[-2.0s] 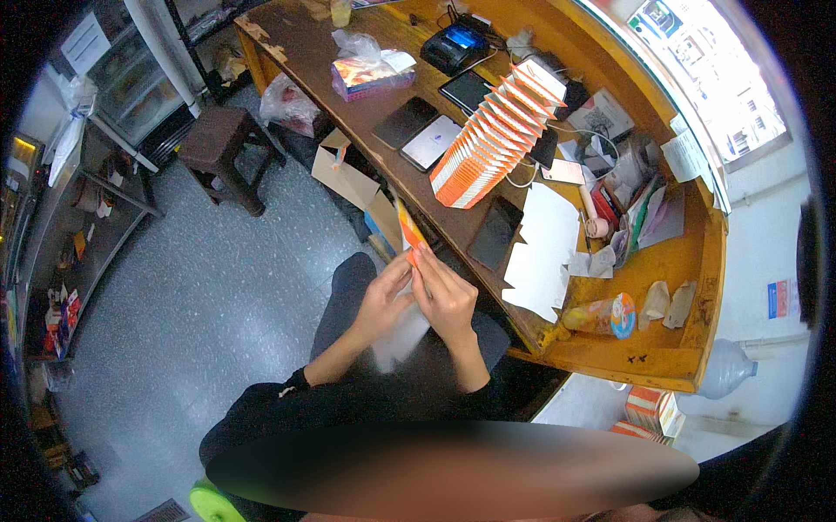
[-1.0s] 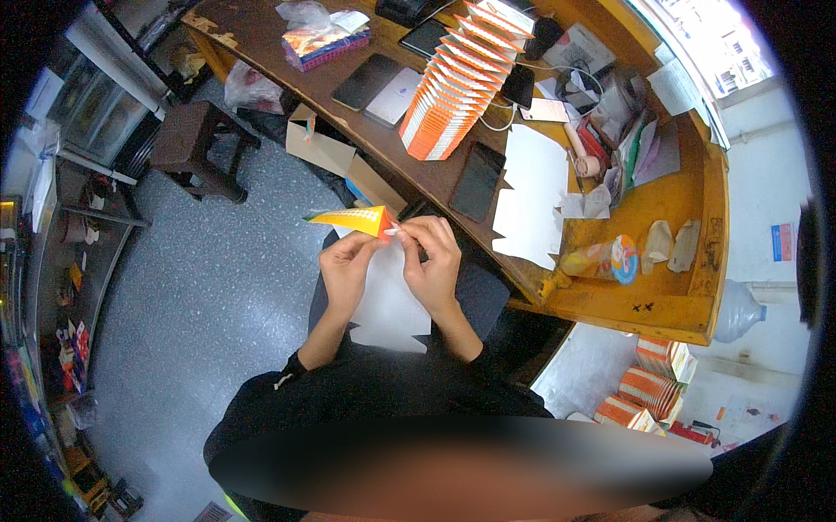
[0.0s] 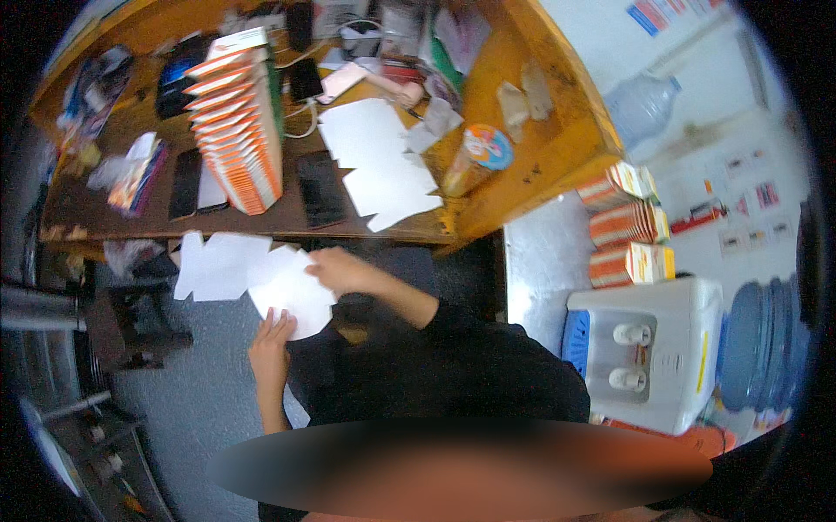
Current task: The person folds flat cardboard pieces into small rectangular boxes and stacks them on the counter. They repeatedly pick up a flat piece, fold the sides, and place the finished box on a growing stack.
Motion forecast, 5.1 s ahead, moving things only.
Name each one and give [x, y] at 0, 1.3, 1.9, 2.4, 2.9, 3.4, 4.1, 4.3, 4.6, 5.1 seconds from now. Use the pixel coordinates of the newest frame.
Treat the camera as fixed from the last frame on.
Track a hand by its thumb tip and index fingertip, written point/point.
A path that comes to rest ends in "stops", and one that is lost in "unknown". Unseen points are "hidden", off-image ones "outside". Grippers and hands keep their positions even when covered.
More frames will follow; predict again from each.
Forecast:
orange, yellow and green cardboard food box: [261, 278] [261, 349] [245, 327] [244, 311] [246, 333] [254, 356] [224, 329] [223, 333] [267, 314] [285, 332]
left hand: [285, 334]/[292, 315] [298, 332]/[294, 323] [281, 329]/[256, 324] [308, 315]/[262, 303] [260, 325]/[250, 318] [280, 329]/[269, 330] [262, 319]/[258, 316] [268, 314]/[263, 319] [277, 313]/[268, 301] [260, 323]/[258, 320]
right hand: [307, 271]/[310, 270] [296, 324]/[297, 324] [283, 327]/[277, 314] [286, 316]/[276, 293] [284, 308]/[271, 300] [269, 310]/[266, 305] [279, 322]/[262, 317] [283, 324]/[256, 312] [282, 301]/[257, 292] [279, 300]/[279, 295]

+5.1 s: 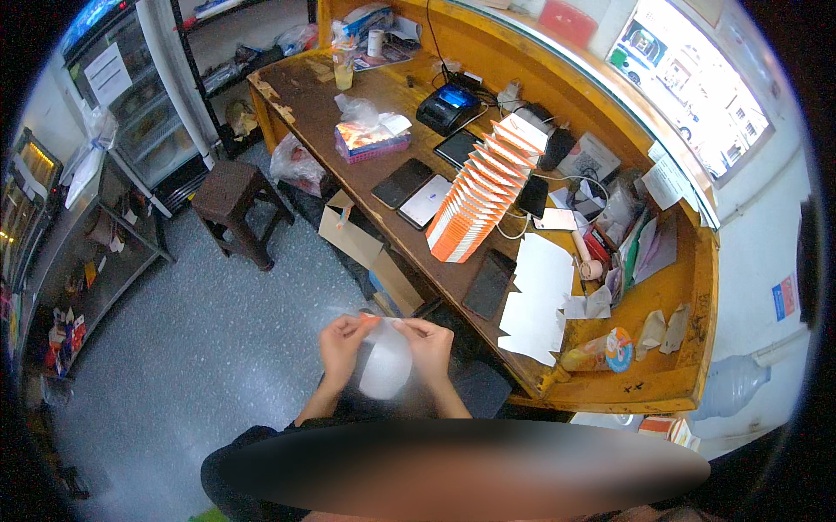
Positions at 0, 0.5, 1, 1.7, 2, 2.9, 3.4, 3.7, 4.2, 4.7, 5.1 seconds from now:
orange, yellow and green cardboard food box: [379, 347] [365, 335] [357, 327] [352, 312] [352, 290] [353, 330] [331, 368] [325, 375] [319, 365] [318, 359] [336, 331]
left hand: [371, 324]/[370, 321] [374, 336]/[375, 330] [376, 336]/[372, 322] [391, 342]/[382, 326] [376, 325]/[368, 314] [376, 369]/[374, 370] [376, 364]/[378, 369] [368, 369]/[372, 362] [360, 366]/[360, 360] [361, 365]/[365, 363] [368, 361]/[371, 358]
right hand: [399, 324]/[401, 322] [390, 330]/[392, 324] [392, 342]/[385, 331] [401, 338]/[394, 324] [398, 334]/[397, 325] [388, 366]/[387, 362] [385, 363]/[385, 361] [386, 373]/[383, 369] [374, 373]/[374, 370] [373, 366]/[376, 367] [378, 359]/[380, 357]

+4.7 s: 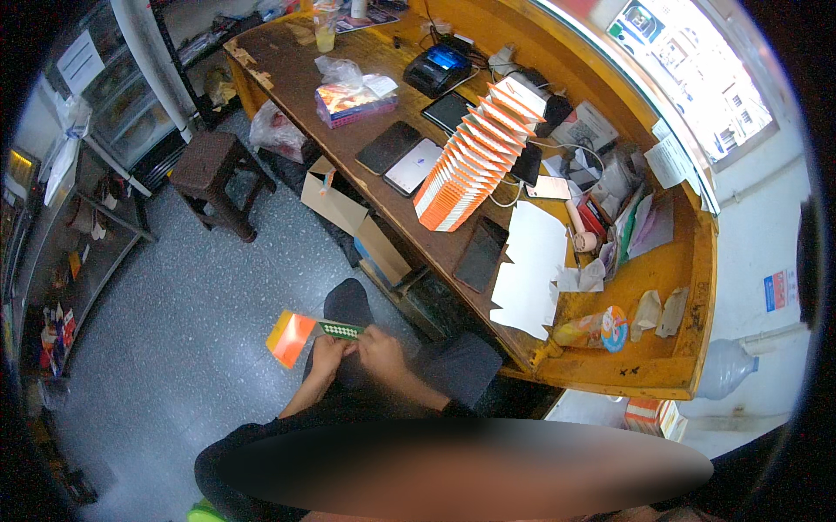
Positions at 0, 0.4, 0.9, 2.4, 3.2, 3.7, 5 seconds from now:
orange, yellow and green cardboard food box: [304, 335] [322, 305] [302, 325] [318, 325] [319, 326] [302, 305] [379, 323]
left hand: [349, 339]/[353, 337] [356, 334]/[358, 331] [345, 344]/[346, 342] [347, 351]/[347, 347] [345, 354]/[344, 346] [339, 332]/[338, 328] [357, 277]/[363, 269]
right hand: [361, 341]/[364, 341] [366, 332]/[368, 330] [351, 341]/[355, 338] [351, 350]/[350, 347] [352, 356]/[353, 353] [344, 347]/[342, 339] [396, 320]/[397, 307]

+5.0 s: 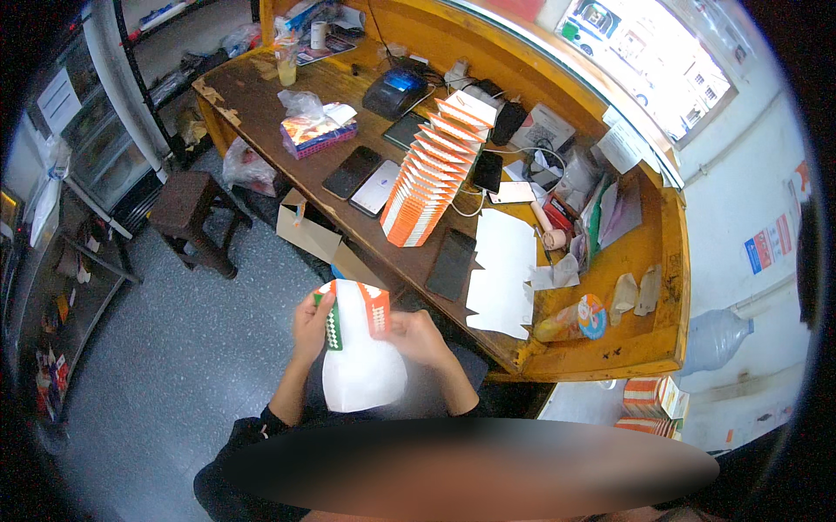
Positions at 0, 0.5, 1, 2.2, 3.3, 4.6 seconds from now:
orange, yellow and green cardboard food box: [358, 339] [345, 292] [375, 279] [439, 155] [442, 167] [467, 104]
orange, yellow and green cardboard food box: [503, 273] [503, 273] [503, 273] [503, 273] [503, 273] [456, 292]
left hand: [332, 298]/[338, 290] [323, 302]/[315, 284] [350, 290]/[344, 266] [437, 222]/[434, 192] [409, 177]/[394, 168] [445, 298]/[441, 281]
right hand: [374, 335]/[374, 323] [372, 305]/[368, 290] [378, 322]/[415, 260] [450, 160]/[470, 114] [443, 172]/[488, 153] [499, 356]/[538, 349]

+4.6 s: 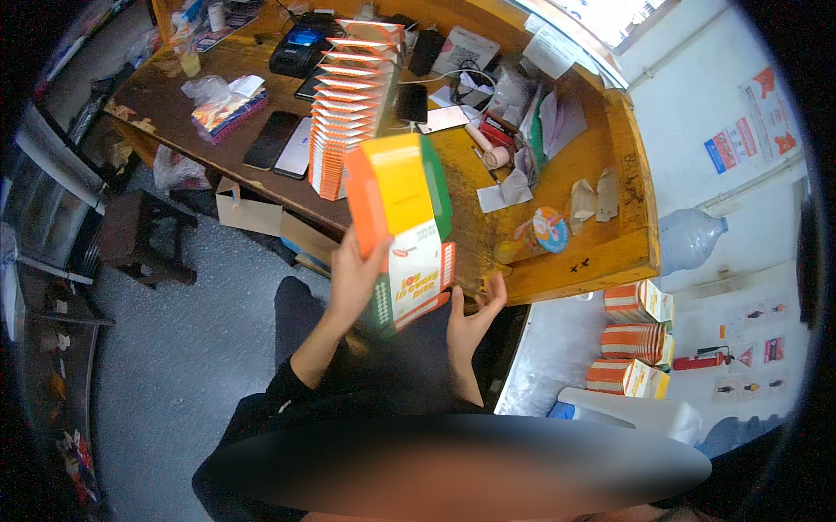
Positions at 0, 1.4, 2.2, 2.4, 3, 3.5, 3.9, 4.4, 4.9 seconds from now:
orange, yellow and green cardboard food box: [402, 232] [292, 268] [270, 221] [301, 238] [327, 290] [310, 276] [291, 243] [290, 247] [286, 264]
left hand: [388, 242]/[380, 225] [314, 276]/[310, 264] [310, 274]/[296, 257] [336, 287]/[306, 249] [313, 268]/[312, 263] [316, 273]/[317, 269] [317, 275]/[311, 262] [352, 321]/[344, 285] [323, 289]/[327, 292]
right hand: [462, 289]/[500, 274] [328, 263]/[325, 256] [321, 268]/[314, 254] [316, 266]/[312, 240] [346, 251]/[345, 248] [333, 262]/[330, 255] [361, 248]/[352, 243] [355, 261]/[356, 260] [354, 277]/[354, 276]

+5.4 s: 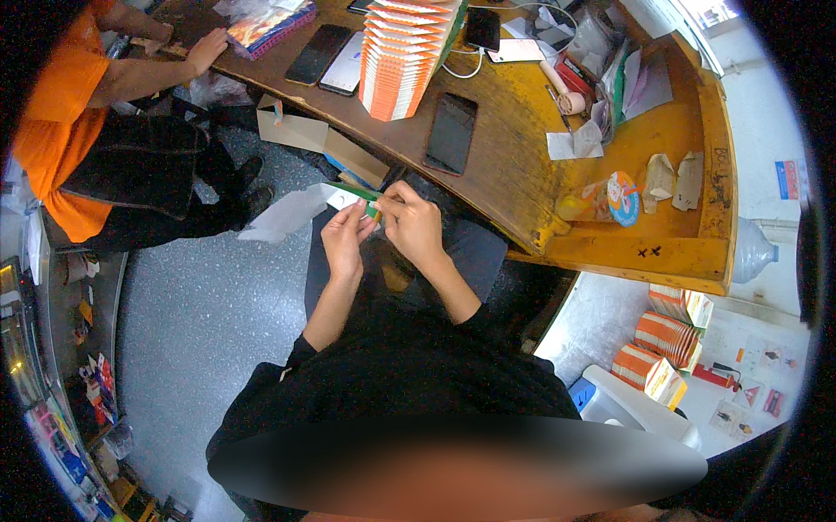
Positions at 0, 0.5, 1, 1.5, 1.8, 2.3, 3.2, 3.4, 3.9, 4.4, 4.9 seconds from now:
orange, yellow and green cardboard food box: [317, 206] [314, 209] [300, 158] [303, 204] [297, 237] [289, 186] [260, 205] [263, 203] [272, 197] [287, 175] [373, 169]
black smartphone: [482, 29] [482, 29] [482, 29] [482, 29] [482, 29] [482, 29] [488, 17] [485, 11] hidden hidden hidden
left hand: [359, 204]/[365, 202] [361, 208]/[358, 192] [381, 214]/[355, 183] [334, 198]/[321, 187] [341, 224]/[327, 213] [329, 198]/[318, 188] [277, 205]/[277, 203] [282, 203]/[281, 201] [290, 198]/[288, 198] [331, 179]/[320, 177] [389, 208]/[380, 184]
right hand: [387, 208]/[381, 204] [380, 210]/[371, 201] [371, 195]/[368, 164] [373, 202]/[365, 189] [360, 197]/[357, 187] [351, 216]/[339, 206] [473, 36]/[500, 24] [469, 23]/[480, 7] [462, 27]/[465, 16] [523, 31]/[527, 24] [405, 158]/[402, 140]

